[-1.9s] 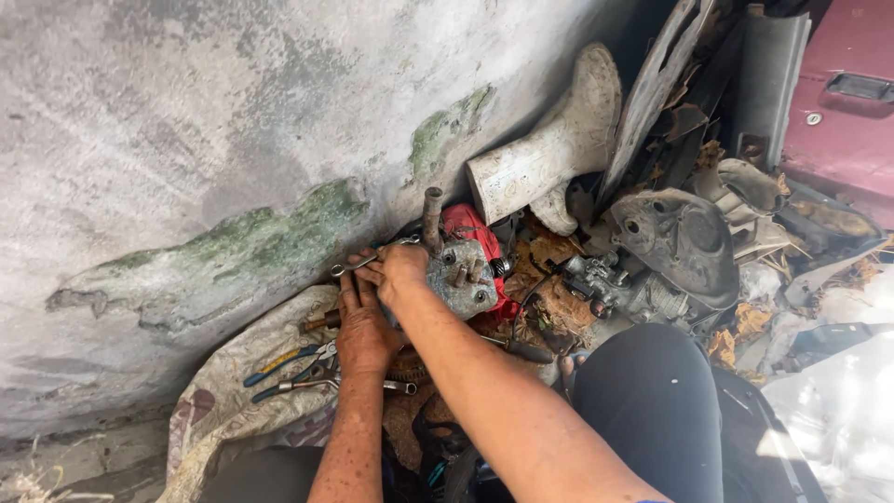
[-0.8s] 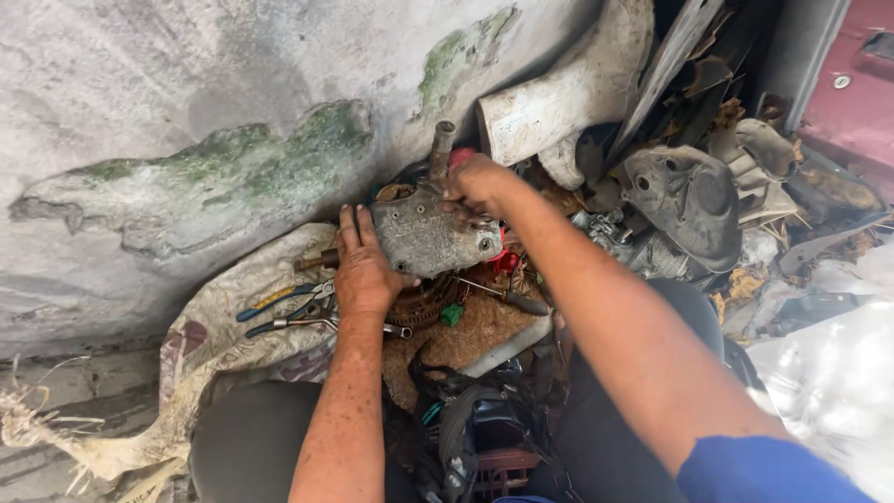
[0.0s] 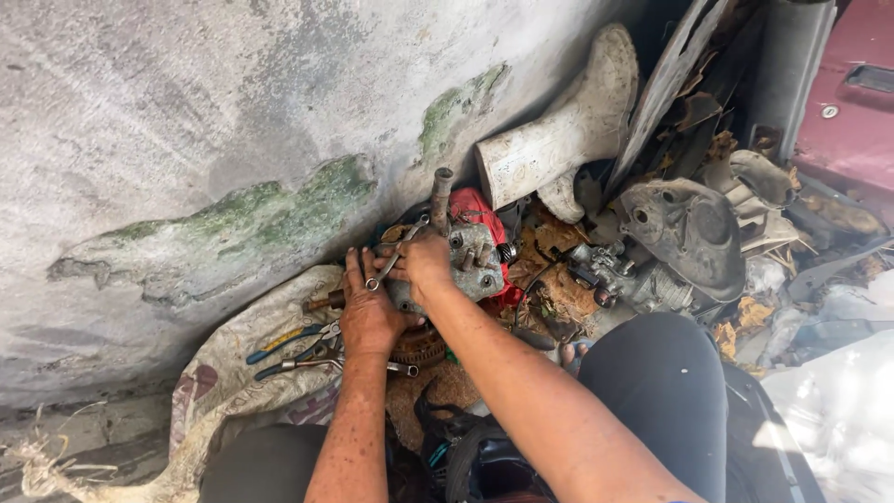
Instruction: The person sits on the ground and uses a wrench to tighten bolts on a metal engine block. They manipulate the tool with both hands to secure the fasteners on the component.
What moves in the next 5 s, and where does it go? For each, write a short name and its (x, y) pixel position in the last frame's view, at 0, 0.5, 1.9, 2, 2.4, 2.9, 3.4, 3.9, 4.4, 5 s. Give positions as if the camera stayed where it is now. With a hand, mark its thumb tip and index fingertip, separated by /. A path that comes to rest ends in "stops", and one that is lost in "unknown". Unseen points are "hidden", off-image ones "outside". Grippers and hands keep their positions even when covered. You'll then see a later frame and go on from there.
silver ring wrench: (397, 253) (374, 244) (391, 270) (397, 260) (382, 245) (408, 257) (449, 221) (473, 269) (452, 273) (470, 230)
left hand: (425, 325)/(365, 252) (409, 314)/(365, 261) (417, 316)/(367, 256) (420, 319)/(365, 254) (413, 311)/(371, 268) (421, 321)/(366, 254) (424, 321)/(363, 249) (401, 239)/(396, 221) (422, 225)/(428, 216) (423, 226)/(424, 221)
right hand: (393, 245)/(397, 238) (380, 232)/(375, 231) (382, 263)/(384, 261) (389, 255)/(392, 252) (380, 238)/(379, 236) (402, 239)/(409, 236) (457, 231)/(454, 232) (464, 253)/(459, 253) (450, 259)/(445, 262) (482, 233)/(475, 231)

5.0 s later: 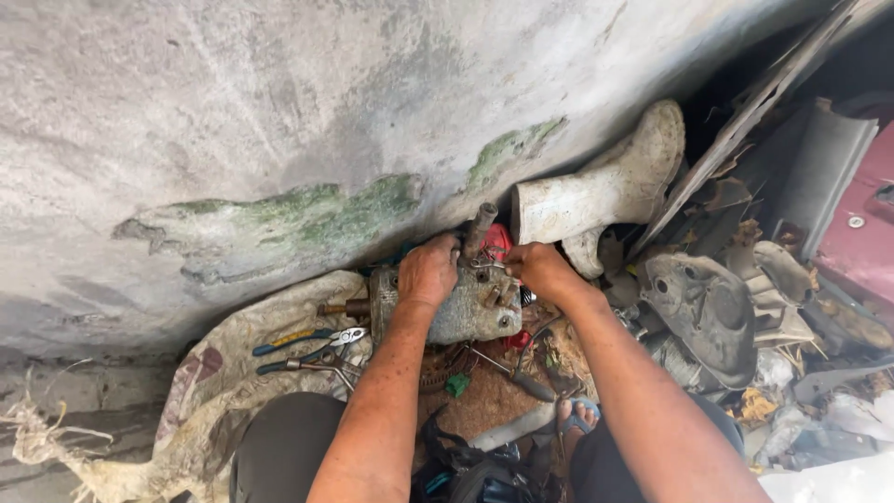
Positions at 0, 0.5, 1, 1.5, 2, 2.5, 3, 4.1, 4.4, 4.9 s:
silver ring wrench: (499, 264) (488, 276) (452, 292) (450, 272) (434, 274) (475, 274) (468, 269) (477, 272) (444, 281) (435, 274)
left hand: (455, 250)/(456, 246) (445, 263)/(449, 245) (433, 260)/(459, 247) (441, 268)/(458, 244) (437, 261)/(459, 246) (435, 256)/(458, 246) (442, 257)/(450, 242) (435, 258)/(451, 244) (435, 255)/(453, 243) (446, 259)/(457, 242)
right hand: (511, 270)/(503, 265) (487, 269)/(483, 267) (444, 273)/(443, 274) (446, 267)/(448, 270) (431, 267)/(432, 266) (473, 275)/(477, 278) (471, 273)/(467, 272) (478, 273)/(480, 275) (436, 288)/(439, 287) (422, 279)/(425, 281)

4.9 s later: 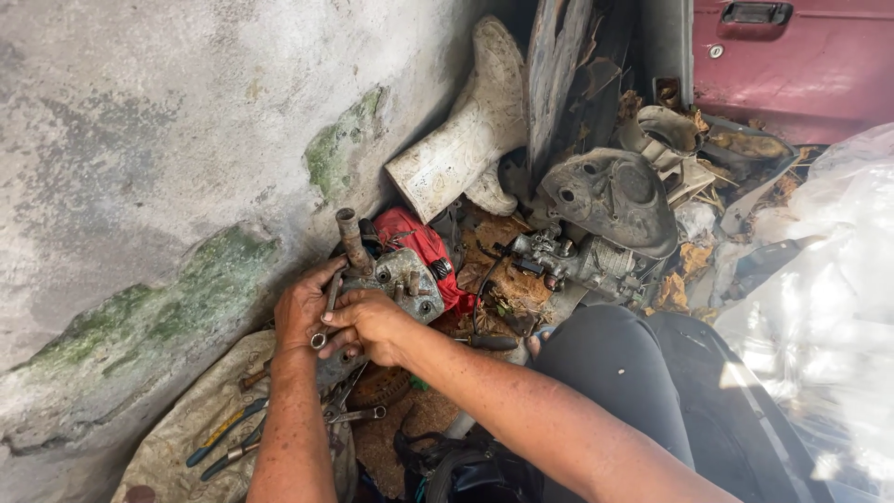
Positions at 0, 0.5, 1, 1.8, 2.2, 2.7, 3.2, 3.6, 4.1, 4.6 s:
silver ring wrench: (330, 305) (370, 279) (334, 312) (363, 294) (354, 292) (327, 306) (374, 285) (370, 280) (331, 307) (380, 284)
right hand: (316, 318)/(326, 315) (382, 288)/(380, 285) (324, 323)/(330, 320) (365, 294)/(371, 292) (358, 306)/(359, 297) (317, 321)/(329, 318) (377, 292)/(374, 287) (371, 284)/(371, 280) (318, 315)/(331, 311) (367, 283)/(369, 281)

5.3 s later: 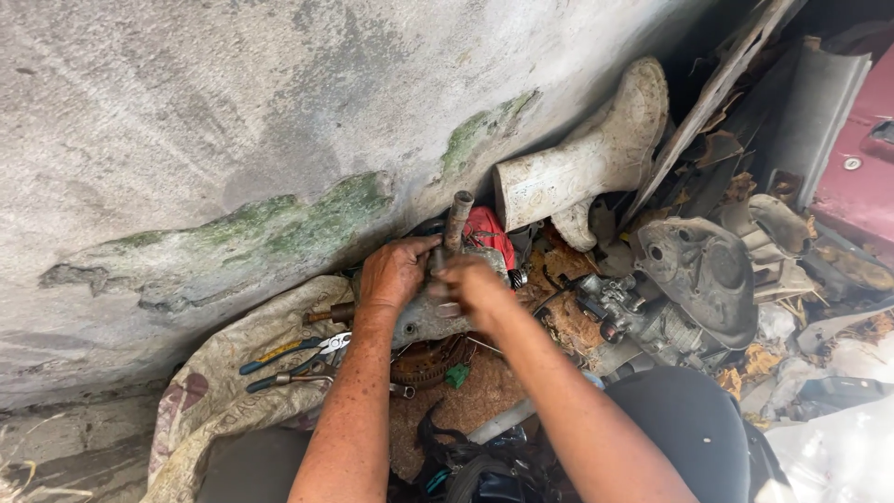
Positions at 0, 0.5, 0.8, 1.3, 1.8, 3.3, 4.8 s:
silver ring wrench: (439, 268) (469, 275) (448, 252) (461, 251) (464, 248) (488, 243) (491, 254)
left hand: (424, 255)/(441, 239) (430, 253)/(435, 238) (432, 254)/(435, 241) (439, 246)/(442, 243) stops
right hand: (441, 272)/(438, 270) (468, 273)/(465, 267) (442, 269)/(446, 265) (450, 265)/(463, 253) (456, 260)/(463, 254) (494, 245)/(489, 247) (481, 270)/(478, 271)

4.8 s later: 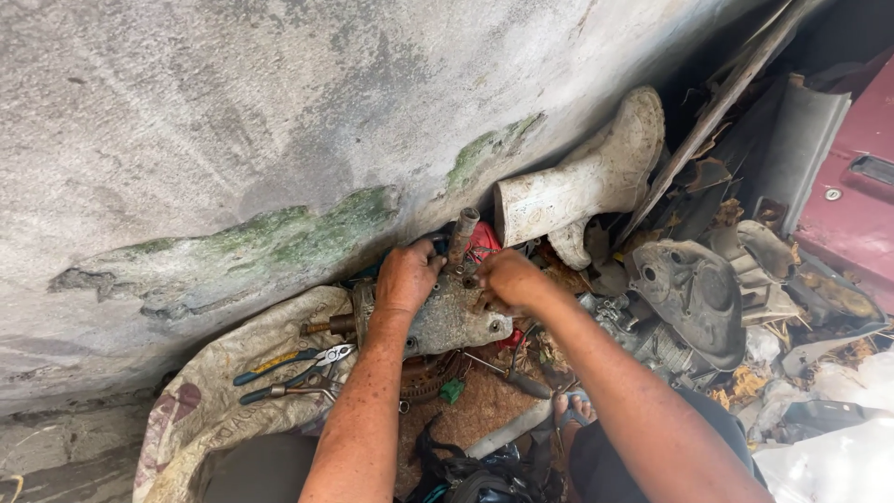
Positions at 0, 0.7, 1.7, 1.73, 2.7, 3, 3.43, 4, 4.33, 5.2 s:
silver ring wrench: (490, 268) (494, 277) (490, 261) (490, 262) (469, 260) stops
right hand: (480, 284)/(477, 285) (489, 272)/(487, 272) (492, 260)/(482, 260) (491, 259)/(481, 258) (466, 270)/(472, 266) (447, 271)/(463, 261) (460, 282)/(461, 267) (462, 269)/(464, 267) stops

